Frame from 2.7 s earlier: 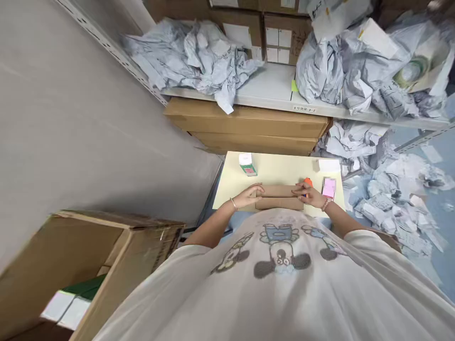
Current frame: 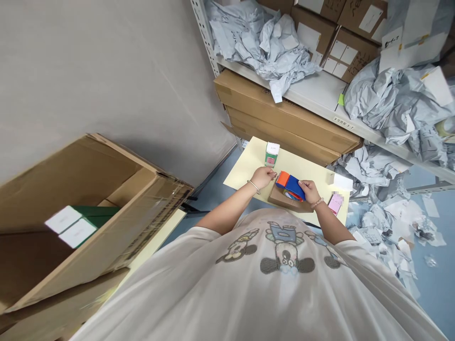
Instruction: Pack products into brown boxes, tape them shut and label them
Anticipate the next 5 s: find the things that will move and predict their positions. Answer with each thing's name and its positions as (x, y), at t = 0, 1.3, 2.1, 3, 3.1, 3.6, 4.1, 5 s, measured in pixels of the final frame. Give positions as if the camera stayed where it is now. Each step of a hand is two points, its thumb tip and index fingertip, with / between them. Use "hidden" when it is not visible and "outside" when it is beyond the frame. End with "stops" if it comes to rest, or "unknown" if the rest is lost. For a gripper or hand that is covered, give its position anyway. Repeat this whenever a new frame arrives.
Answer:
small brown cardboard box: (286, 199) hidden (296, 201) (298, 196) (297, 196) (298, 197) (298, 196) (312, 184)
blue and orange tape dispenser: (291, 186) (297, 191) (306, 194) (333, 202) (331, 201) (330, 201) (338, 207) hidden
right hand: (298, 180)/(304, 191) (300, 186)/(311, 194) (306, 190)/(318, 197) (329, 198)/(338, 201) (329, 196)/(335, 197) (329, 193)/(331, 195) (346, 203)/(340, 212) (310, 200)/(320, 169)

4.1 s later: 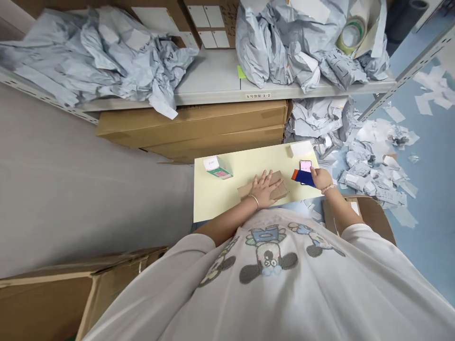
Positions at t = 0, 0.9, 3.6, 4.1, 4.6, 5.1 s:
small brown cardboard box: (264, 189) (251, 183) outside outside outside outside
left hand: (277, 201)/(283, 180) (251, 199)/(252, 165) outside outside outside outside
right hand: (309, 168)/(311, 178) (257, 200)/(252, 162) outside unknown

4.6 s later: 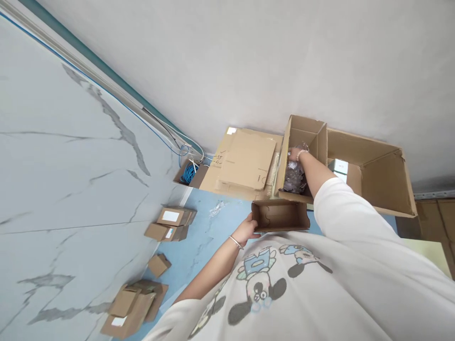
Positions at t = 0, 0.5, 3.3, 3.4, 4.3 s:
small brown cardboard box: (280, 215) (284, 226) (375, 308) (400, 310) (437, 305)
clear plastic cushioning wrap: (298, 165) (302, 160) (352, 277) (395, 300) (434, 305)
left hand: (261, 224)/(261, 214) (262, 236)/(264, 223) (357, 285)/(359, 270) (388, 288)/(387, 274) (430, 288)/(423, 282)

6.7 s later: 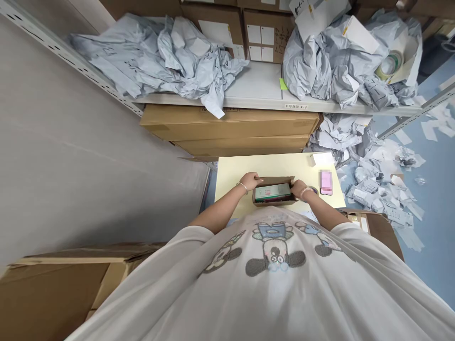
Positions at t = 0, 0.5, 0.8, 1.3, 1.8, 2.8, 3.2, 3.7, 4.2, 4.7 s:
left hand: (263, 181)/(258, 182) (255, 184)/(255, 179) (263, 192)/(259, 185) (255, 187)/(253, 185) (262, 205)/(258, 201) (261, 197)/(253, 177) (258, 199)/(260, 183) (259, 200)/(261, 189) (259, 200)/(264, 188) (262, 204)/(268, 192)

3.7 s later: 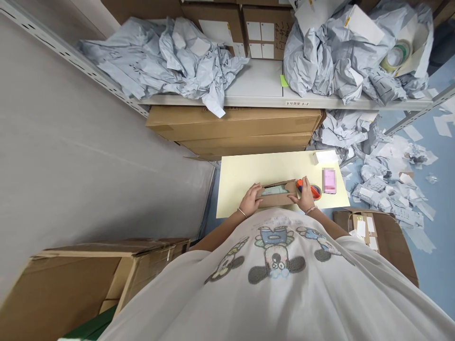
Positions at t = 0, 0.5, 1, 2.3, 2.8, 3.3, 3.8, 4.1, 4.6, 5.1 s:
small brown cardboard box: (277, 194) (276, 195) (276, 193) (273, 195) (266, 199) (266, 199) (273, 193) (274, 193) (275, 194) (279, 191)
blue and orange tape dispenser: (311, 189) (311, 189) (311, 189) (263, 193) (253, 198) (259, 194) (282, 190) (280, 189) (281, 190) (330, 186)
left hand: (260, 199)/(262, 187) (261, 199)/(265, 187) (264, 202)/(270, 190) (262, 193)/(261, 185) (254, 182)/(255, 190) (243, 186)/(245, 189) (256, 190)/(260, 192) unknown
right hand: (289, 195)/(301, 177) (288, 195)/(285, 178) (290, 195)/(285, 184) (273, 177)/(283, 184) (266, 180)/(279, 186) (271, 180)/(285, 184) (287, 180)/(300, 186) (285, 181)/(298, 185) (284, 182)/(296, 186) (325, 182)/(337, 186)

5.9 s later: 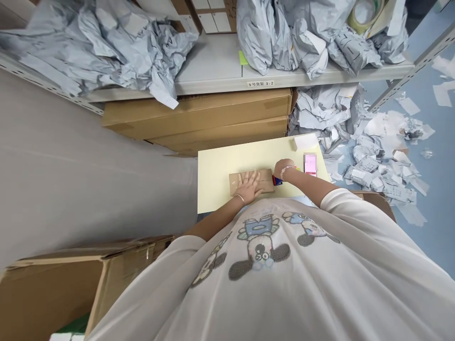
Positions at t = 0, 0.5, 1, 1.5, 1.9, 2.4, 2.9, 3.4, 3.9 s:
small brown cardboard box: (252, 183) (252, 184) (252, 184) (253, 183) (259, 179) (242, 180) (241, 178) stops
blue and orange tape dispenser: (278, 178) (281, 177) (285, 176) (297, 187) (307, 194) (298, 194) (278, 198) (274, 200) (268, 201)
left hand: (263, 189)/(260, 173) (271, 191)/(269, 173) (269, 192)/(270, 172) (266, 195)/(273, 179) (258, 181)/(265, 167) (240, 170)/(250, 162) (250, 160)/(251, 160) (260, 171)/(265, 178) (257, 176)/(265, 186)
right hand: (278, 174)/(281, 173) (273, 178)/(277, 173) (284, 175)/(288, 175) (299, 180)/(301, 193) (310, 186)/(310, 200) (302, 187)/(302, 200) (285, 192)/(282, 204) (280, 195)/(277, 207) (272, 198)/(273, 211)

